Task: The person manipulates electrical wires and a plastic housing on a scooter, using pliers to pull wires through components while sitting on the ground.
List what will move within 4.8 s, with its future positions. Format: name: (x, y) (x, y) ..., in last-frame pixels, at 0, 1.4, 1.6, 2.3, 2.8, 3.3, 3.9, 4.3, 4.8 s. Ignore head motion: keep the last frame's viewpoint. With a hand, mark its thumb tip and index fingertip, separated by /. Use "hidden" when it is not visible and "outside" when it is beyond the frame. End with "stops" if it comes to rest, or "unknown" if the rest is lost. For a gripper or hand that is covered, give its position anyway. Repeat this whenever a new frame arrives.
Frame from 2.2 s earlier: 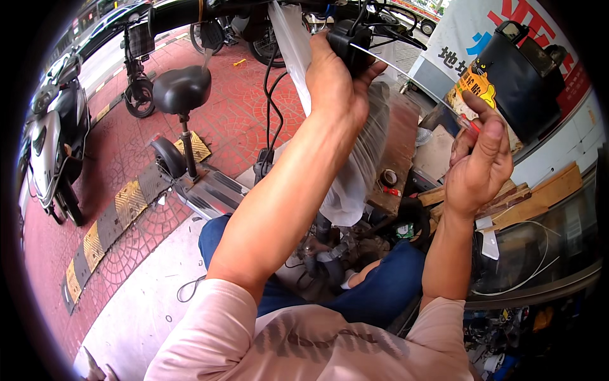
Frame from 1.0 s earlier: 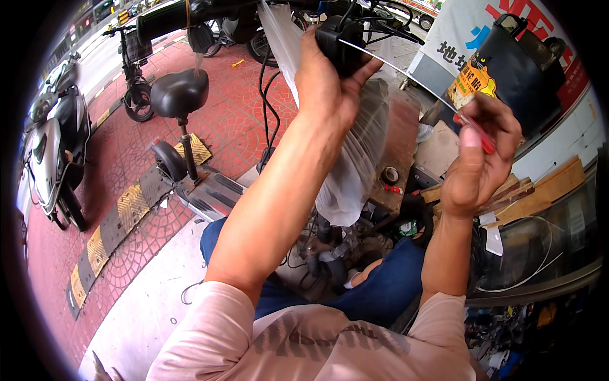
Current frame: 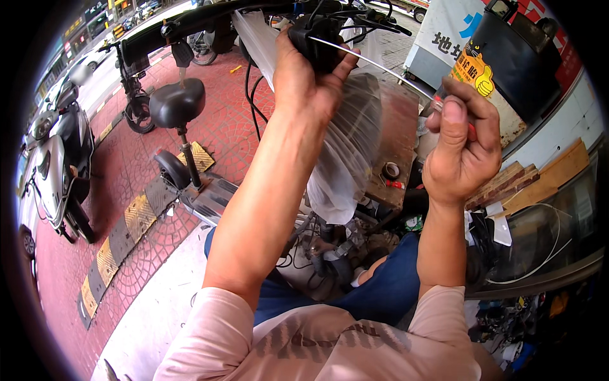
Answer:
red-handled screwdriver: (419, 90) (421, 102) (409, 114) (405, 107) (421, 97) (412, 97) (411, 99) (414, 100) (408, 101)
left hand: (290, 28)/(321, 27) (287, 24)/(323, 24) (282, 23)/(321, 24) (278, 27)/(321, 27) (285, 24)/(326, 25) (274, 26)/(323, 25) stops
right hand: (442, 111)/(454, 88) (434, 117)/(444, 114) (421, 132)/(431, 129) (412, 120)/(400, 101) (443, 103)/(436, 87) (431, 112)/(441, 95) (441, 114)/(441, 99) (443, 114)/(449, 99) (431, 123)/(441, 107)

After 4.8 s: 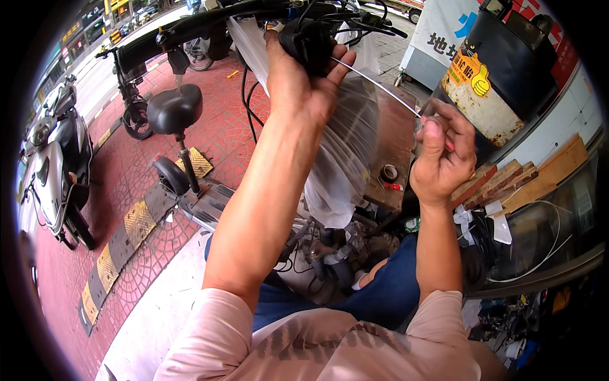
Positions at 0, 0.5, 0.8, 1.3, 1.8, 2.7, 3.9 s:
red-handled screwdriver: (404, 103) (410, 108) (420, 94) (418, 82) (420, 80) (417, 76) (420, 73)
left hand: (265, 33)/(318, 29) (266, 33)/(317, 29) (265, 34)/(316, 29) (266, 34)/(316, 31) (265, 33)/(316, 32) (288, 36)/(319, 33) (268, 39)/(320, 32)
right hand: (428, 124)/(437, 108) (429, 129)/(443, 119) (443, 120)/(456, 112) (441, 108)/(452, 100) (446, 100)/(450, 95) (458, 85)/(437, 74) (459, 90)/(454, 73)

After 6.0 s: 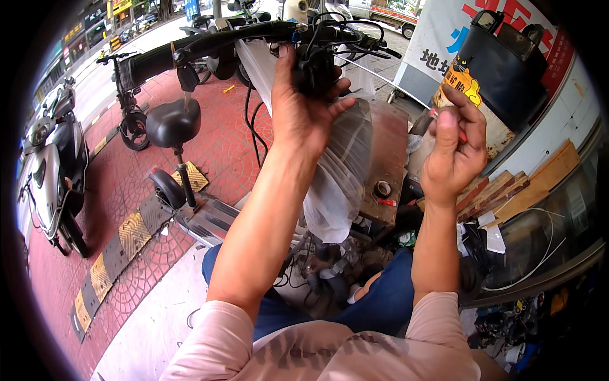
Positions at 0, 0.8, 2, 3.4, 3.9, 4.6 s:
left hand: (278, 51)/(324, 56) (272, 48)/(324, 55) (271, 49)/(322, 56) (275, 49)/(321, 44) (281, 49)/(326, 44) (285, 49)/(331, 51)
right hand: (446, 112)/(448, 95) (434, 123)/(438, 114) (435, 116)/(440, 107) (307, 83)/(335, 49) (313, 81)/(334, 60) (318, 82)/(335, 62)

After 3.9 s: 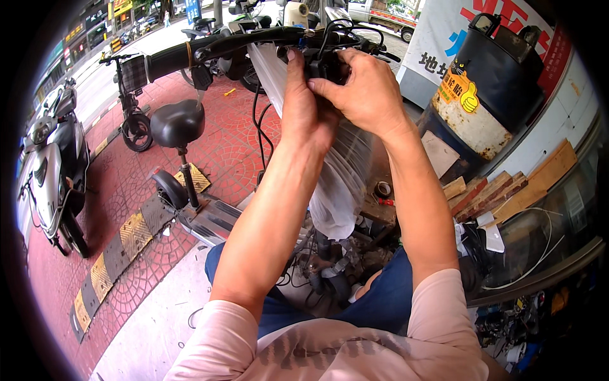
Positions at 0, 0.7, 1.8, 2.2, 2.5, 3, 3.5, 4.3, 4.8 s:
black plastic housing with wires: (324, 67) (330, 70) (308, 75) (309, 81) (306, 79) (307, 79) (322, 87) (337, 88) (330, 88)
small black plastic bracket: hidden hidden (389, 91) (380, 137) (377, 156) (373, 164) (379, 169) stops
left hand: (289, 53)/(331, 49) (293, 53)/(336, 55) (274, 64)/(327, 61) (277, 69)/(327, 66) (268, 71)/(324, 67) (262, 73)/(322, 67) (286, 83)/(324, 73) (340, 109)/(309, 67) (334, 120)/(322, 72)
right hand: (319, 83)/(339, 63) (323, 85)/(340, 66) (380, 106)/(388, 102) (371, 147)/(380, 139) (372, 168)/(381, 163) (370, 176)/(379, 166) (388, 105)/(390, 106) (337, 112)/(346, 92) (334, 119)/(335, 64)

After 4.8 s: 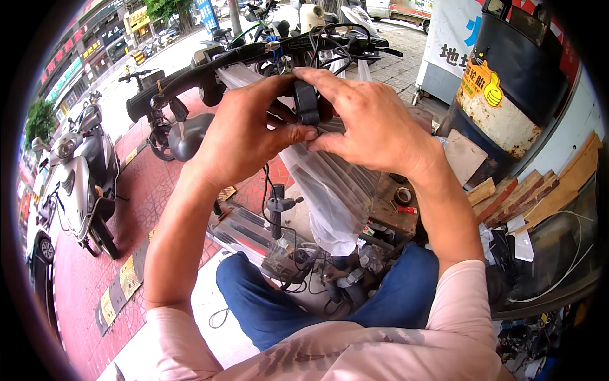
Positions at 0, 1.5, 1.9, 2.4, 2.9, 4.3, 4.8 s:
black plastic housing with wires: (305, 101) (322, 100) (322, 100) (322, 100) (322, 100) (349, 74) (369, 85)
flat black plastic cover: hidden (194, 244) (419, 161) (389, 161) (392, 172) stops
left hand: (313, 135)/(300, 83) (349, 224)/(329, 188) (267, 205)/(275, 203) (224, 208)/(230, 212) (249, 212)/(254, 207) (282, 203)/(281, 195) (325, 104)/(325, 96)
right hand: (317, 133)/(308, 73) (349, 230)/(352, 213) (435, 153)/(439, 151) (393, 160)/(397, 163) (416, 121)/(419, 121) (356, 68)/(360, 60) (382, 81)/(388, 69)

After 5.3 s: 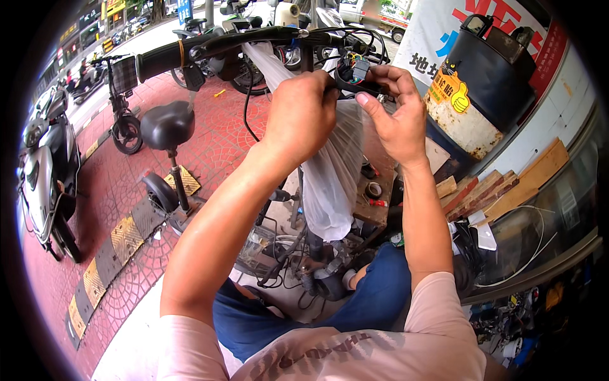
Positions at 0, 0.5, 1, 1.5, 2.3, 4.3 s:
black plastic housing with wires: (358, 77) (339, 86) (357, 105) (356, 102) (351, 113) (358, 108)
left hand: (332, 91)/(327, 79) (337, 95)/(322, 74) (337, 95)/(338, 82) (338, 89)/(340, 78) (332, 102)/(334, 94) (326, 108)/(322, 107)
right hand: (362, 95)/(375, 73) (349, 127)/(348, 110) (364, 87)/(363, 78) (361, 84)/(359, 69) (367, 99)/(367, 87) (356, 120)/(356, 97)

